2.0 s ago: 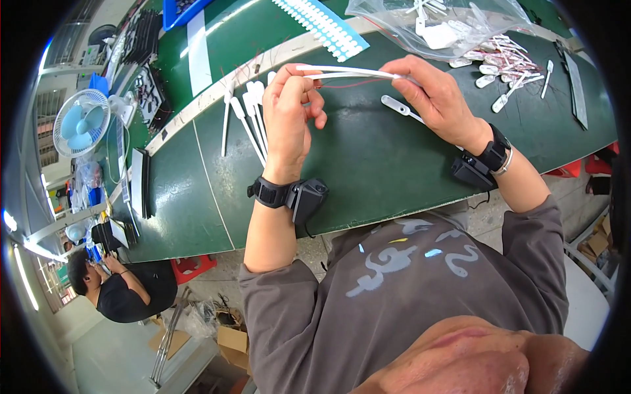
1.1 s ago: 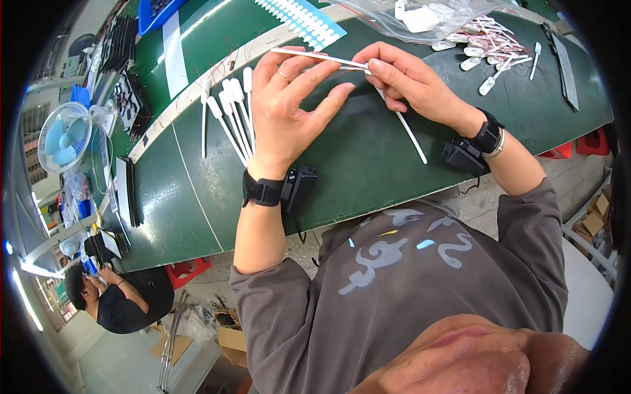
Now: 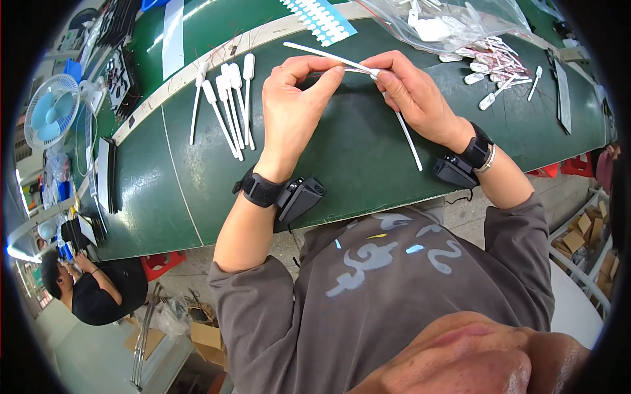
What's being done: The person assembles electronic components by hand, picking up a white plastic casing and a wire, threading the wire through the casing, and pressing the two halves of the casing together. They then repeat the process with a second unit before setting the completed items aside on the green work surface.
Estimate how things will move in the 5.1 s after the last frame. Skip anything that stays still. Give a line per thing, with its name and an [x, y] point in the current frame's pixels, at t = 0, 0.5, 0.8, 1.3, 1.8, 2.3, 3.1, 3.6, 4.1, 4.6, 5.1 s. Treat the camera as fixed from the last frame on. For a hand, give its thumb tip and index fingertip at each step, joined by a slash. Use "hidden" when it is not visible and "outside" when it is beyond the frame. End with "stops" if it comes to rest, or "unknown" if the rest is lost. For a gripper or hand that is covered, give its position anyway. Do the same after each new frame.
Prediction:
left hand: [338, 75]/[337, 68] [331, 65]/[332, 63] [331, 63]/[333, 56] [327, 62]/[329, 59] [327, 64]/[328, 60] [307, 56]/[311, 38] [293, 44]/[300, 33] [293, 46]/[300, 36] [300, 58]/[307, 49] [301, 58]/[302, 50] [306, 58]/[302, 54]
right hand: [380, 77]/[365, 67] [380, 75]/[368, 64] [386, 72]/[370, 67] [383, 72]/[364, 67] [375, 82]/[359, 85] [381, 82]/[371, 94] [379, 78]/[369, 69] [378, 75]/[373, 77] [382, 68]/[377, 72] [380, 69]/[376, 76] [380, 70]/[378, 79]

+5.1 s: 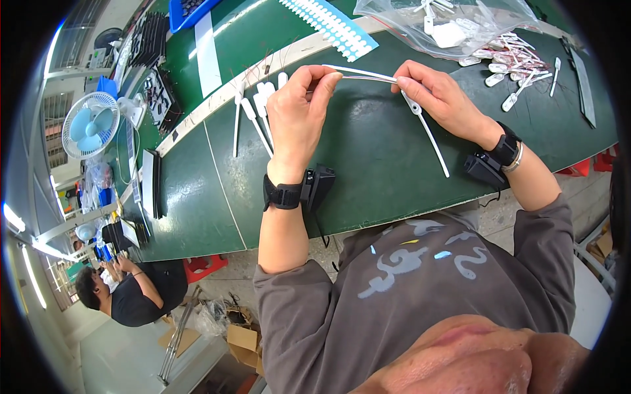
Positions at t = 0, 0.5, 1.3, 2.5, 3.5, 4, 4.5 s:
left hand: [333, 77]/[330, 73] [337, 78]/[333, 78] [334, 75]/[325, 67] [350, 75]/[352, 66] [369, 83]/[370, 78] [381, 97]/[381, 84] [384, 98]/[383, 86]
right hand: [402, 83]/[403, 91] [401, 88]/[402, 94] [400, 97]/[395, 104] [399, 94]/[397, 96] [398, 101]/[391, 105] [400, 98]/[397, 119] [399, 98]/[398, 118]

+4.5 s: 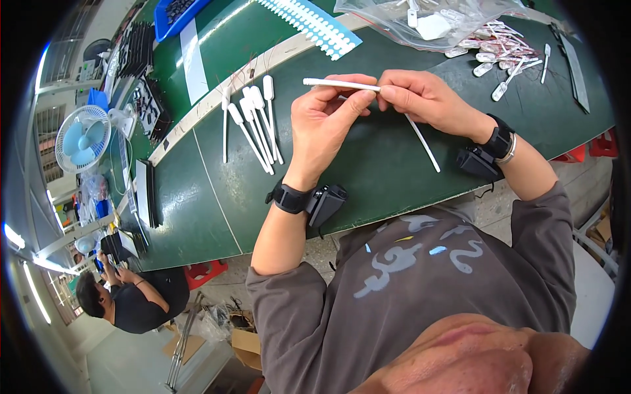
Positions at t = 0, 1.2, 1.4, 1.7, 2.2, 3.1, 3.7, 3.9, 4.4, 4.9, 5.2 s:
left hand: [370, 95]/[368, 83] [326, 72]/[322, 53] [326, 71]/[326, 57] [326, 72]/[330, 63] [325, 72]/[328, 60] [328, 74]/[329, 65] [331, 79]/[329, 71] [330, 79]/[329, 69] [332, 74]/[335, 58] [332, 75]/[337, 59] [318, 74]/[332, 62]
right hand: [384, 94]/[385, 114] [386, 79]/[388, 100] [388, 81]/[392, 103] [390, 84]/[396, 104] [385, 84]/[391, 106] [385, 83]/[393, 107] [382, 90]/[390, 111] [383, 87]/[392, 110] [387, 82]/[393, 105] [387, 89]/[391, 91] [386, 89]/[388, 91]

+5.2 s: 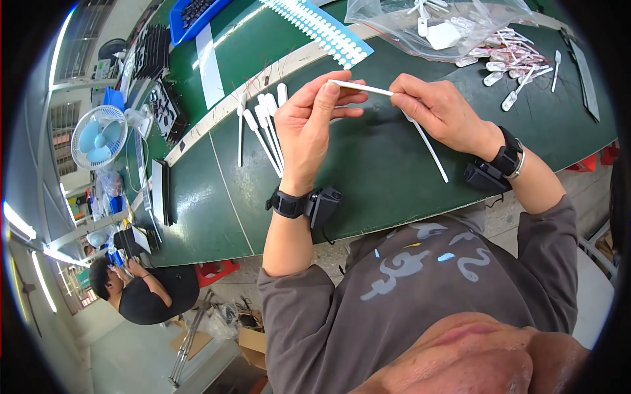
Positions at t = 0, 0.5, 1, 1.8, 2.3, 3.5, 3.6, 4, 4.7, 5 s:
white plastic casing with red wire: [381, 92] [379, 97] [376, 109] [375, 106] [378, 108] [388, 100] [388, 100] [389, 96] [388, 101] [388, 104]
left hand: [333, 84]/[346, 72] [338, 103]/[336, 94] [355, 115]/[354, 105] [364, 115]/[357, 103] [357, 117]/[356, 109] [357, 90]/[372, 92] [357, 91]/[371, 91] [360, 94]/[370, 85] [356, 98]/[365, 92] [355, 100]/[364, 94]
right hand: [399, 99]/[401, 101] [399, 105]/[399, 99] [400, 111]/[398, 102] [402, 113]/[399, 102] [402, 115]/[403, 107] [394, 102]/[387, 110] [394, 102]/[387, 109] [396, 101]/[390, 103] [395, 106]/[383, 99] [395, 107]/[382, 98]

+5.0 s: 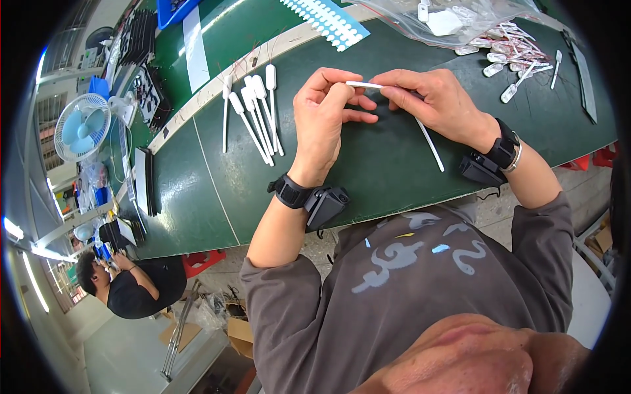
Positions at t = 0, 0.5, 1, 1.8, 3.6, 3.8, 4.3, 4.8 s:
right hand: [390, 91]/[376, 82] [391, 87]/[384, 83] [390, 86]/[387, 91] [390, 88]/[386, 89] [389, 88]/[388, 92] [389, 89]/[388, 91] [389, 86]/[386, 93] [387, 87]/[388, 97]

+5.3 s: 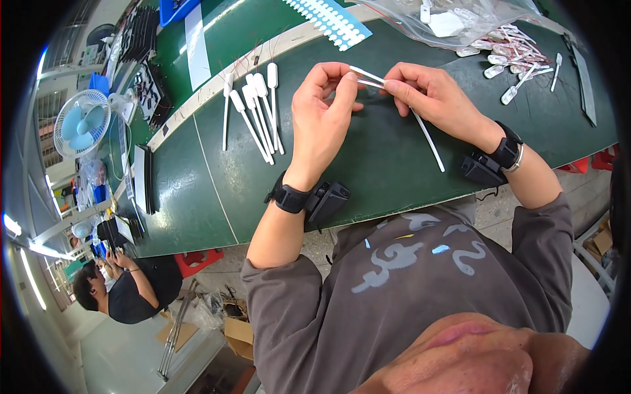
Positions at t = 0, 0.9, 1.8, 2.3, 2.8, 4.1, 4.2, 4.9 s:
white plastic casing with red wire: [385, 84] [391, 89] [396, 94] [396, 93] [395, 94] [399, 100] stops
left hand: [354, 77]/[352, 71] [367, 85]/[368, 82] [371, 89]/[368, 84] [371, 88]/[369, 85] [369, 86]/[373, 86] [374, 96]/[373, 99] [376, 97]/[374, 99] [378, 100]/[376, 102]
right hand: [390, 85]/[390, 95] [388, 92]/[389, 88] [389, 99]/[391, 96] [389, 99]/[392, 96] [389, 100]/[390, 97] stops

